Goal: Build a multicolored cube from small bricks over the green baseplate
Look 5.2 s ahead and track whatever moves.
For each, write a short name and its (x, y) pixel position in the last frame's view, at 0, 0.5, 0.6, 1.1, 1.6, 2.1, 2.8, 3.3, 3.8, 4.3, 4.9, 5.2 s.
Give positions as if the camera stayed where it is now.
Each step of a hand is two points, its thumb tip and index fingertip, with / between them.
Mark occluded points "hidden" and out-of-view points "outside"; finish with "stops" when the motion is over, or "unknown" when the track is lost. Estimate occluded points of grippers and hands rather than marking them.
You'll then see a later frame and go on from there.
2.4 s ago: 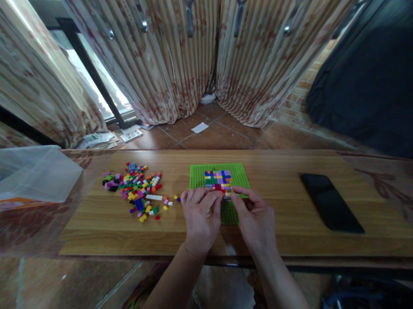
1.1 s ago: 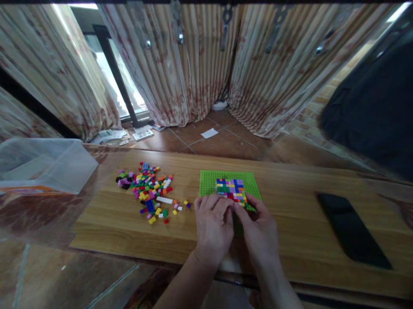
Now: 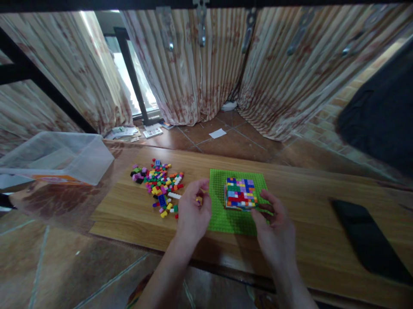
small purple brick: hidden (198, 202) (197, 202) hidden hidden hidden (233, 207) hidden hidden hidden hidden hidden
left hand: (204, 195)/(209, 185) (196, 205)/(206, 205) (196, 203)/(203, 207) (205, 194)/(208, 193) (221, 204)/(223, 201) (232, 213)/(241, 212) (232, 211)/(237, 210) (228, 211)/(232, 200) (228, 210)/(235, 200) (228, 211)/(236, 201) stops
right hand: (254, 208)/(261, 192) (242, 209)/(239, 185) (239, 208)/(239, 185) (232, 212)/(239, 193) (250, 208)/(247, 199) (253, 207)/(249, 200) (241, 209)/(247, 194) (241, 209)/(246, 194) (238, 208)/(245, 195) (242, 208)/(244, 196) (238, 207)/(244, 194) (238, 206)/(243, 193)

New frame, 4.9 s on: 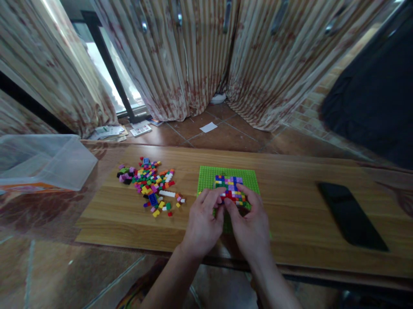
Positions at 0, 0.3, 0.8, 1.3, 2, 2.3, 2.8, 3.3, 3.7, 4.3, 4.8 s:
small yellow brick: hidden hidden hidden (200, 195) (215, 199) (224, 199) (222, 201) hidden hidden hidden hidden
left hand: (219, 206)/(228, 192) (220, 207)/(228, 192) (199, 196)/(204, 185) (195, 198)/(203, 194) (214, 201)/(221, 199) (221, 205)/(230, 200) (221, 202)/(225, 189) (217, 202)/(223, 184) (219, 205)/(223, 186) (180, 203)/(189, 192) (181, 204)/(193, 199)
right hand: (231, 199)/(236, 185) (231, 198)/(235, 185) (241, 194)/(238, 186) (241, 194)/(239, 186) (241, 194)/(240, 187) (241, 194)/(239, 187) (239, 195)/(238, 187) (226, 198)/(242, 183) (228, 198)/(241, 183) (240, 194)/(243, 185) (238, 193)/(241, 186)

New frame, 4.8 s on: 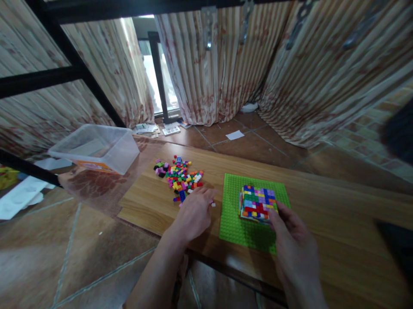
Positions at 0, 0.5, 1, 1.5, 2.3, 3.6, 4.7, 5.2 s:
small pale pink brick: (214, 204) (214, 204) (214, 204) (214, 204) (214, 204) (214, 204) (242, 211) (246, 211)
left hand: (207, 205)/(220, 203) (214, 194)/(220, 194) (245, 212)/(251, 214) (248, 212)/(253, 217) (252, 212)/(250, 212) (209, 200)/(214, 199) (242, 214)/(247, 217) (245, 214)/(248, 218)

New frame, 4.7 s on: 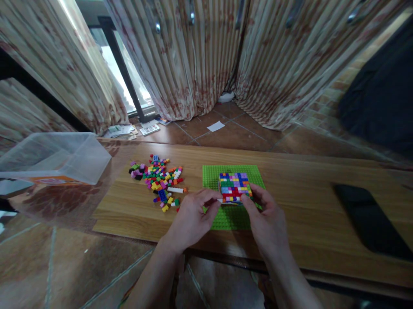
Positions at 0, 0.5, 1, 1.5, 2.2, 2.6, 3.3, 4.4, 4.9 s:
left hand: (220, 203)/(225, 205) (223, 202)/(226, 205) (226, 201)/(228, 204) (221, 198)/(225, 201) (219, 201)/(224, 187) (220, 201)/(224, 186) (222, 200)/(230, 201) (222, 199)/(229, 199) (224, 200)/(228, 202)

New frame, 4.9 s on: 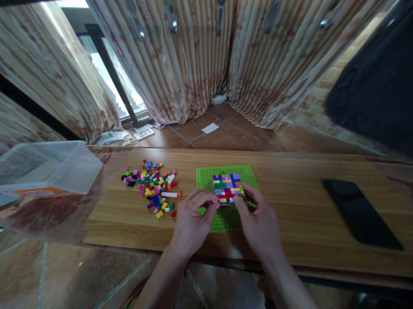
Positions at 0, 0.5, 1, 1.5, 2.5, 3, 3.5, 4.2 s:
long white brick: (170, 195) (170, 195) (170, 195) (170, 195) (170, 195) (170, 195) (170, 189) (215, 203)
left hand: (217, 202)/(221, 204) (216, 203)/(222, 204) (214, 202)/(220, 205) (216, 202)/(222, 205) (209, 202)/(215, 196) (164, 201)/(175, 194) (170, 191)/(176, 189) (219, 206)/(226, 203)
right hand: (236, 195)/(240, 186) (237, 195)/(240, 186) (237, 195)/(240, 186) (237, 195)/(239, 186) (239, 196)/(238, 190) (239, 195)/(241, 192) (245, 192)/(245, 190) (225, 209)/(218, 200)

